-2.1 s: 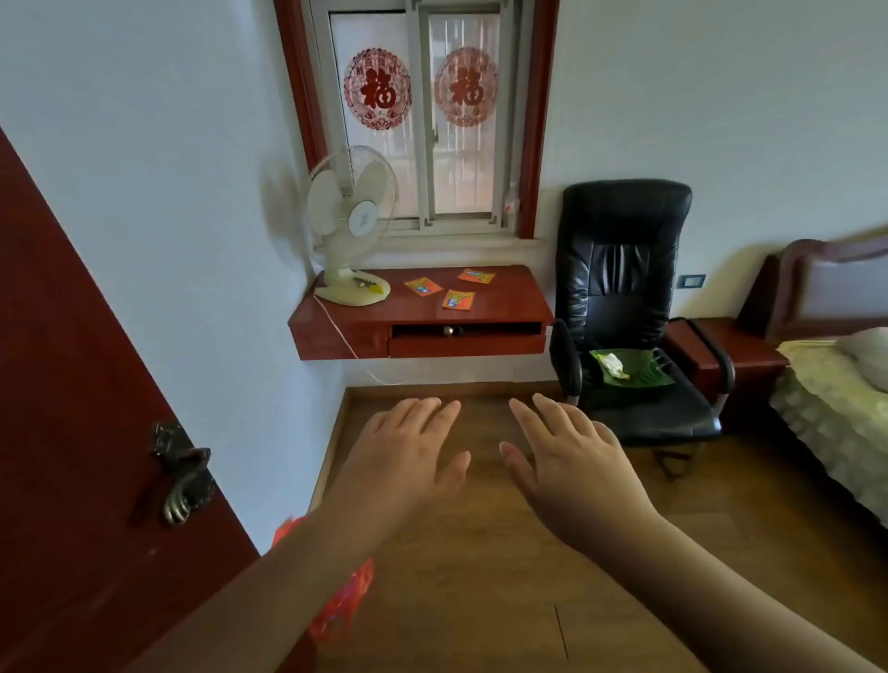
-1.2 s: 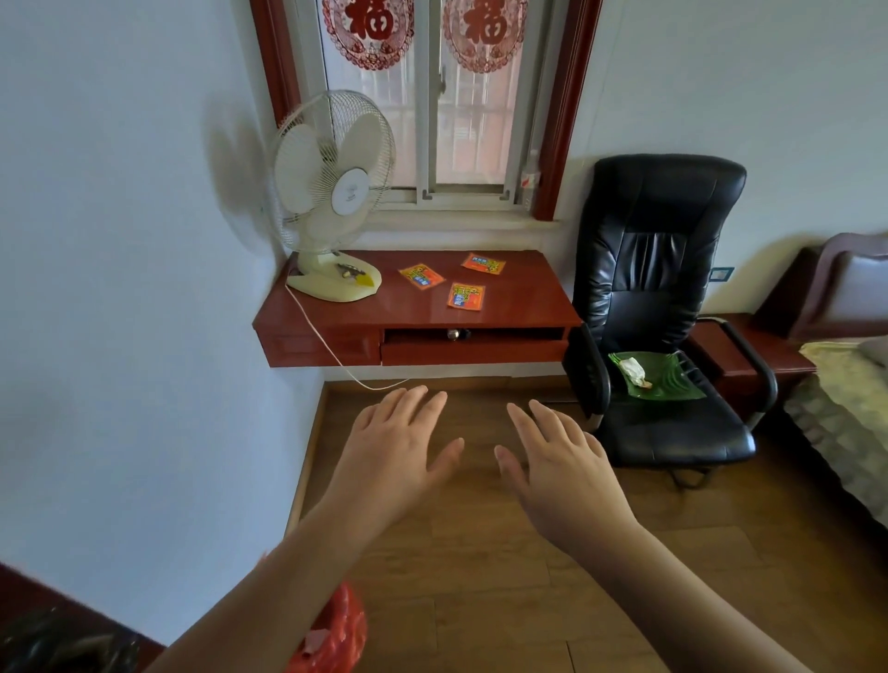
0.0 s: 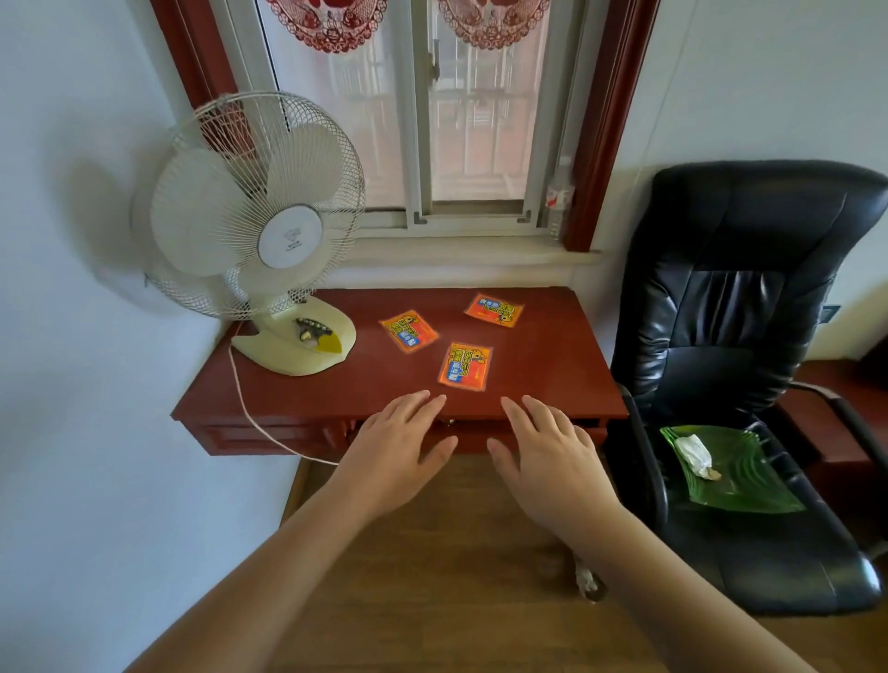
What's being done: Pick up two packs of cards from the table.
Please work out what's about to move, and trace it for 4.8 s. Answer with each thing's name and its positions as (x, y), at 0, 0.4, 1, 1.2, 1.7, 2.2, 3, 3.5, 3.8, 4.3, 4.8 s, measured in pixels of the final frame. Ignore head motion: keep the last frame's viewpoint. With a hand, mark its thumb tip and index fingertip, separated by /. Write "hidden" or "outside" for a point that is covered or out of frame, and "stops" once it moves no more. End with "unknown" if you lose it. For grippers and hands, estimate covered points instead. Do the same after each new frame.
orange card packet: (409, 330) (409, 330) (409, 330) (409, 330) (409, 330) (411, 332) (419, 337) (434, 342) stops
orange card packet: (466, 366) (466, 366) (466, 366) (466, 366) (466, 366) (464, 367) (491, 347) (501, 329) (490, 344) stops
orange card packet: (494, 309) (494, 309) (494, 309) (494, 309) (494, 309) (494, 309) (494, 309) (482, 310) (489, 320) (504, 347) (499, 352)
left hand: (453, 435)/(441, 390) (427, 362)/(420, 334) (454, 314)/(446, 299) (459, 317)/(454, 302) (420, 330)/(416, 330) (414, 336)/(383, 342) (425, 339)/(410, 342) (435, 340)/(429, 345) stops
right hand: (489, 436)/(505, 392) (459, 376)/(475, 348) (495, 317)/(503, 304) (494, 314)/(500, 304) (472, 336)/(473, 326) (462, 362)/(473, 339) (493, 332)/(486, 328) (492, 312)/(481, 309) (498, 324)/(492, 318) (489, 320)/(479, 308) (489, 330)/(521, 327)

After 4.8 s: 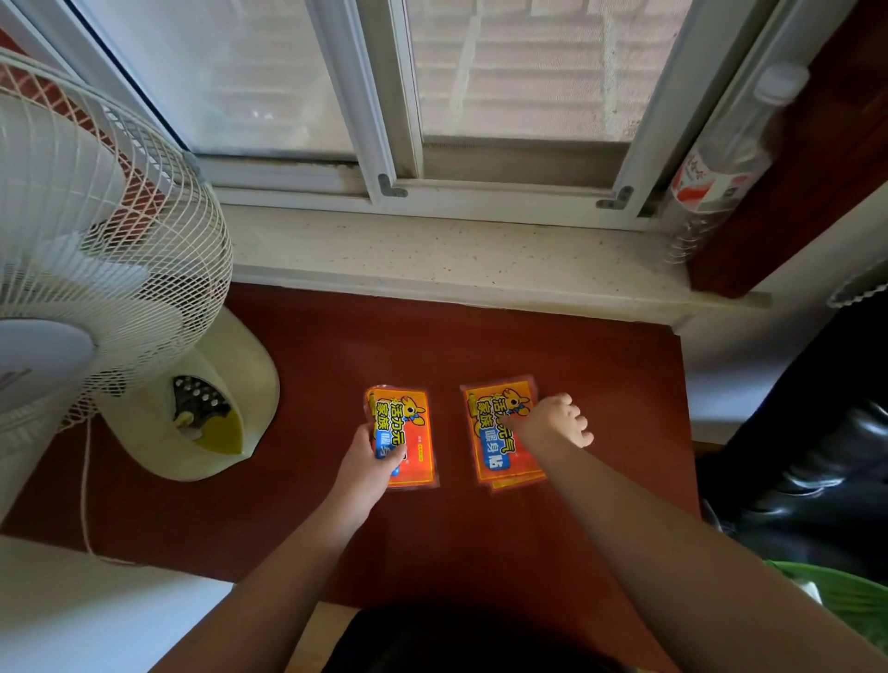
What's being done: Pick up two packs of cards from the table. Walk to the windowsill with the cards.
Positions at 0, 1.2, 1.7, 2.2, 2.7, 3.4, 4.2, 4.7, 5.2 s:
orange card packet: (401, 437) (392, 445) (368, 438) (419, 474) outside outside hidden hidden hidden
orange card packet: (504, 430) (501, 438) (478, 466) (517, 564) outside outside hidden hidden hidden
left hand: (405, 443)/(387, 430) (375, 435)/(385, 429) (356, 424)/(366, 417) (410, 453)/(425, 451) (597, 665)/(609, 666) outside unknown
right hand: (500, 418)/(560, 410) (512, 426)/(503, 424) (486, 449)/(487, 439) (542, 558)/(541, 542) outside outside unknown

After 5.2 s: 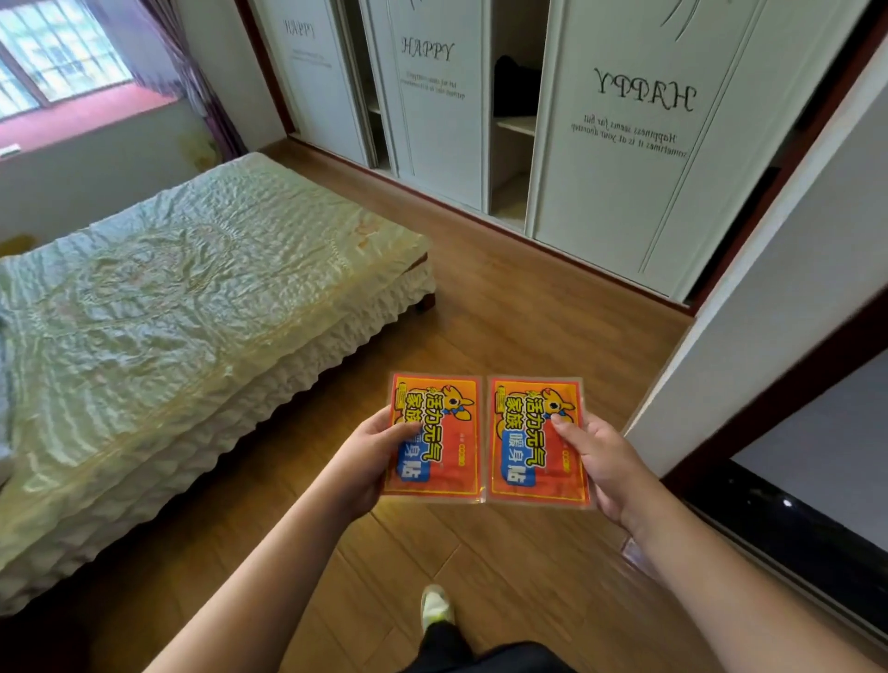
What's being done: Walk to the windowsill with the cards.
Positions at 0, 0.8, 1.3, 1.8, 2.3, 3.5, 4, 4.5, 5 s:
orange card packet: (436, 436) (437, 258) (491, 188) (484, 151) (458, 116) (437, 75) (401, 52) (381, 42) (348, 45)
orange card packet: (537, 440) (507, 269) (553, 198) (534, 155) (504, 117) (469, 73) (432, 50) (407, 34) (371, 38)
left hand: (422, 424)/(425, 412) (427, 247)/(433, 244) (483, 182)/(489, 174) (478, 145)/(481, 142) (452, 110)/(455, 109) (433, 67)/(431, 74) (397, 44)/(395, 51) (374, 37)/(374, 39) (341, 42)/(342, 43)
right hand: (549, 419)/(539, 410) (518, 253)/(512, 253) (562, 183)/(555, 184) (541, 141)/(537, 145) (509, 104)/(505, 107) (471, 63)/(467, 67) (433, 40)/(429, 43) (407, 24)/(403, 27) (371, 29)/(367, 33)

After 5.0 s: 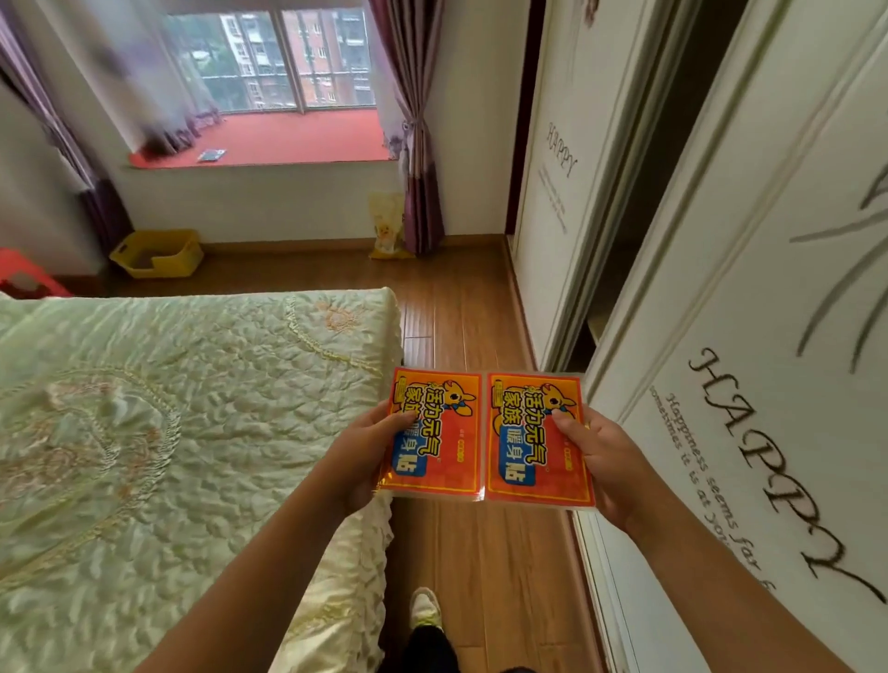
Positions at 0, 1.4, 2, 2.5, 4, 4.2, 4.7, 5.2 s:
orange card packet: (434, 432) (427, 201) (392, 161) (393, 146) (317, 110) (303, 108) (267, 104) (205, 100)
orange card packet: (537, 437) (481, 198) (439, 160) (433, 141) (347, 99) (331, 96) (296, 92) (236, 93)
left hand: (414, 417)/(426, 408) (417, 191)/(421, 192) (384, 153)/(387, 155) (387, 139)/(389, 142) (310, 105)/(311, 109) (296, 103)/(297, 107) (259, 98)/(259, 104) (197, 95)/(198, 98)
right hand: (554, 412)/(542, 405) (487, 182)/(483, 185) (443, 146)/(441, 150) (436, 131)/(433, 133) (346, 92)/(343, 94) (330, 89)/(328, 91) (293, 85)/(291, 89) (233, 86)/(231, 89)

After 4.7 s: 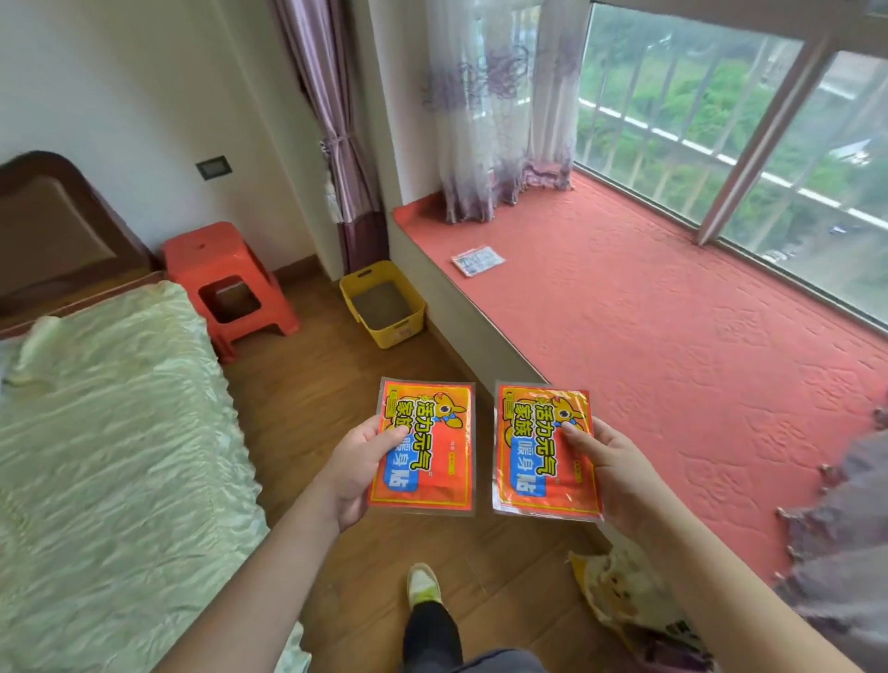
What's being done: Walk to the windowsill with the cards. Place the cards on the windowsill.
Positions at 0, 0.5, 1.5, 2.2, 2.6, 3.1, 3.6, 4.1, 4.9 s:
orange card packet: (423, 445) (352, 313) (386, 201) (398, 162) (418, 165) (456, 188) (470, 225) (476, 259) (477, 260)
orange card packet: (547, 451) (437, 318) (438, 200) (435, 168) (446, 173) (470, 186) hidden hidden hidden
left hand: (408, 430)/(415, 425) (339, 300)/(348, 299) (377, 191)/(384, 194) (393, 151)/(398, 156) (418, 155)/(422, 160) (458, 174)/(463, 181) (473, 217)/(476, 220) (472, 244)/(478, 249) (475, 248)/(475, 248)
right hand: (559, 425)/(549, 422) (445, 299)/(440, 299) (445, 186)/(441, 189) (440, 156)/(439, 159) (453, 164)/(453, 166) (476, 174)/(475, 179) (488, 221)/(484, 221) (488, 262)/(491, 264) (492, 264)/(493, 267)

